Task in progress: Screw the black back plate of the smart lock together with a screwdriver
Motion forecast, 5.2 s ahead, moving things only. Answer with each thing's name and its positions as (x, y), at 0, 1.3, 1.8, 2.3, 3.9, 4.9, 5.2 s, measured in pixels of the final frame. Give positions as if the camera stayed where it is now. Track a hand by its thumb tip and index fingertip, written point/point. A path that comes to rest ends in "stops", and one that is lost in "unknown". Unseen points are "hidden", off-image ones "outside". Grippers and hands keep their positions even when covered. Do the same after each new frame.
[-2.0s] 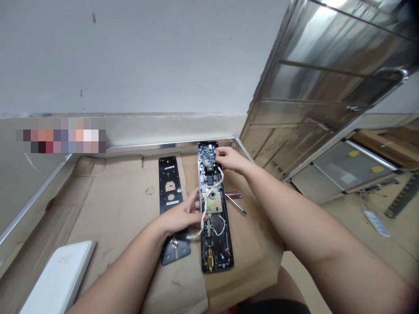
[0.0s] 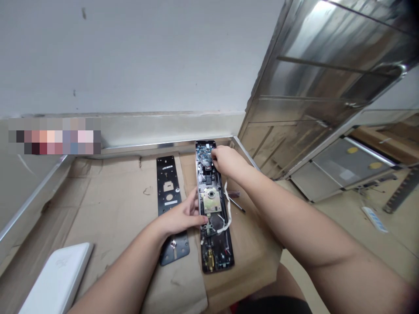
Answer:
black back plate: (170, 203) (171, 207) (171, 207) (170, 207) (129, 211) (200, 215) (208, 212)
white cable with connector: (229, 209) (218, 206) (199, 142) (224, 150) (173, 187) (170, 185) (175, 192)
left hand: (210, 220)/(204, 183) (176, 195)/(157, 180) (174, 195)/(156, 181) (169, 192)/(160, 183) (147, 173)/(153, 169) (193, 187)/(189, 175) (200, 189)/(194, 176)
right hand: (215, 160)/(214, 163) (224, 179)/(222, 176) (215, 172)/(218, 170) (212, 176)/(216, 174) (211, 178)/(210, 180) (212, 174)/(210, 171) (213, 174)/(205, 171)

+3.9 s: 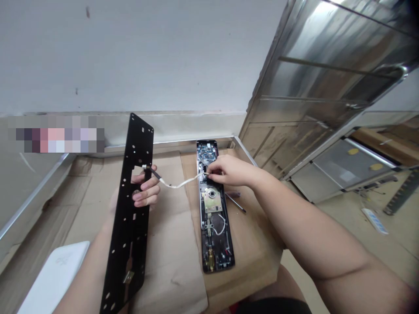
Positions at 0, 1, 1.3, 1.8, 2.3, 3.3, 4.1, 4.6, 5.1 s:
black back plate: (130, 209) (201, 215) (209, 211) (210, 212) (209, 214) (214, 212) (215, 213) (216, 212) (219, 208)
white cable with connector: (174, 186) (171, 184) (176, 191) (193, 222) (193, 221) (192, 219) (210, 227) (172, 191) (200, 170)
left hand: (148, 171)/(154, 168) (194, 186)/(190, 174) (201, 188)/(195, 175) (204, 190)/(203, 178) (205, 189)/(203, 178) (201, 198)/(204, 180) (208, 206)/(216, 191) (201, 184)/(205, 174) (214, 172)/(223, 172)
right hand: (212, 177)/(210, 180) (213, 173)/(211, 171) (214, 174)/(206, 170) (216, 181)/(210, 181) (219, 155)/(213, 150) (209, 170)/(206, 168) (209, 169)/(206, 168) (211, 168)/(208, 167) (213, 166)/(210, 167)

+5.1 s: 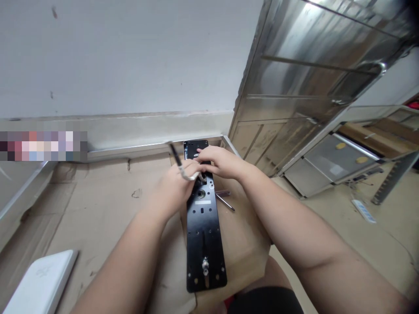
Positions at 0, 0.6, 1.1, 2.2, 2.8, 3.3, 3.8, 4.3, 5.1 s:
black back plate: (202, 209) (200, 207) (199, 204) (201, 203) (201, 202) (201, 203) (201, 202) (198, 199) (197, 198)
white cable with connector: (183, 172) (180, 185) (172, 185) (169, 186) (163, 198) (149, 198) stops
left hand: (198, 174)/(208, 173) (197, 184)/(200, 180) (194, 182)/(196, 179) (194, 182)/(194, 178) (194, 183)/(195, 178) (196, 182)/(188, 170) (197, 186)/(194, 175) (196, 184)/(190, 173) (193, 190)/(186, 177)
right hand: (199, 167)/(196, 168) (197, 170)/(195, 170) (195, 169)/(191, 167) (197, 170)/(196, 170) (204, 168)/(199, 168) (199, 160)/(204, 147) (197, 159)/(200, 156) (197, 179)/(204, 170) (193, 194)/(203, 188)

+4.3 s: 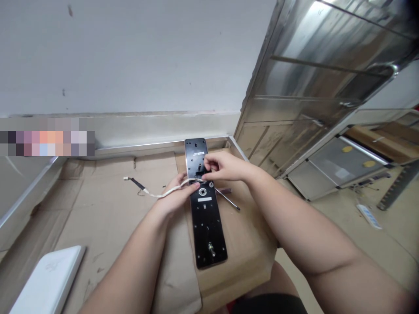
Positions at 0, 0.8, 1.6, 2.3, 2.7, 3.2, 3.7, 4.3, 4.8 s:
right hand: (204, 179)/(211, 170) (199, 194)/(209, 188) (207, 191)/(210, 182) (202, 196)/(204, 187) (202, 197)/(204, 188) stops

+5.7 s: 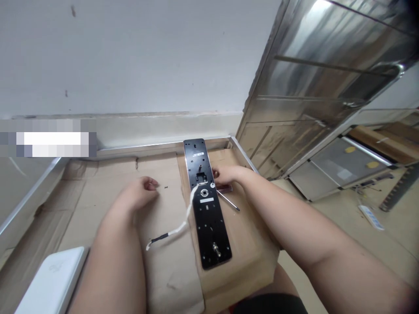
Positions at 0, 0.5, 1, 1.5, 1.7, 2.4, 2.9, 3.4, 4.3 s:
purple-handled screwdriver: (224, 196) (228, 194) (229, 169) (227, 146) (224, 146) (223, 141) (223, 141) (221, 144) (227, 133)
small screw: (166, 187) (166, 186) (166, 184) (168, 177) (173, 180) (187, 170) (185, 170) (182, 166) (186, 154)
left hand: (154, 194)/(155, 187) (165, 187)/(165, 188) (161, 188)/(163, 187) (166, 180)/(168, 176) (175, 178)/(171, 175) (188, 175)/(184, 170) (185, 172)/(181, 168) (183, 170)/(175, 168) (194, 174)/(184, 165)
right hand: (214, 186)/(211, 180) (205, 188)/(206, 186) (224, 168)/(224, 162) (227, 142)/(231, 129) (225, 140)/(232, 125) (227, 133)/(253, 112) (227, 132)/(253, 112) (229, 130)/(247, 123) (238, 125)/(261, 113)

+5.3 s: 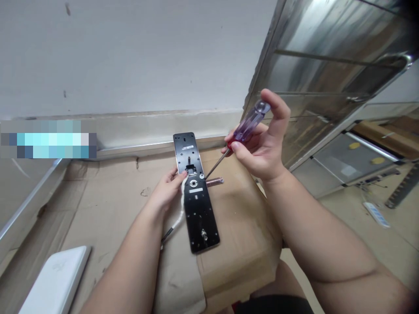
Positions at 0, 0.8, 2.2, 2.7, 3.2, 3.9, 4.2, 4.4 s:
black back plate: (195, 190) (193, 186) (198, 189) (201, 187) stops
purple-handled screwdriver: (230, 147) (220, 172) (197, 181) (205, 179) (203, 182) stops
small screw: (204, 180) (203, 203) hidden (188, 198) hidden hidden hidden hidden
left hand: (190, 172)/(190, 166) (187, 171)/(185, 176) (199, 186)/(195, 175) (197, 196)/(198, 173) (197, 200)/(200, 174) (202, 202)/(202, 171) stops
right hand: (231, 140)/(262, 92) (223, 179)/(239, 122) (205, 188)/(207, 163) (220, 178)/(219, 149) (217, 181)/(225, 160) (228, 178)/(226, 173) (217, 187)/(230, 169) (221, 182)/(225, 169)

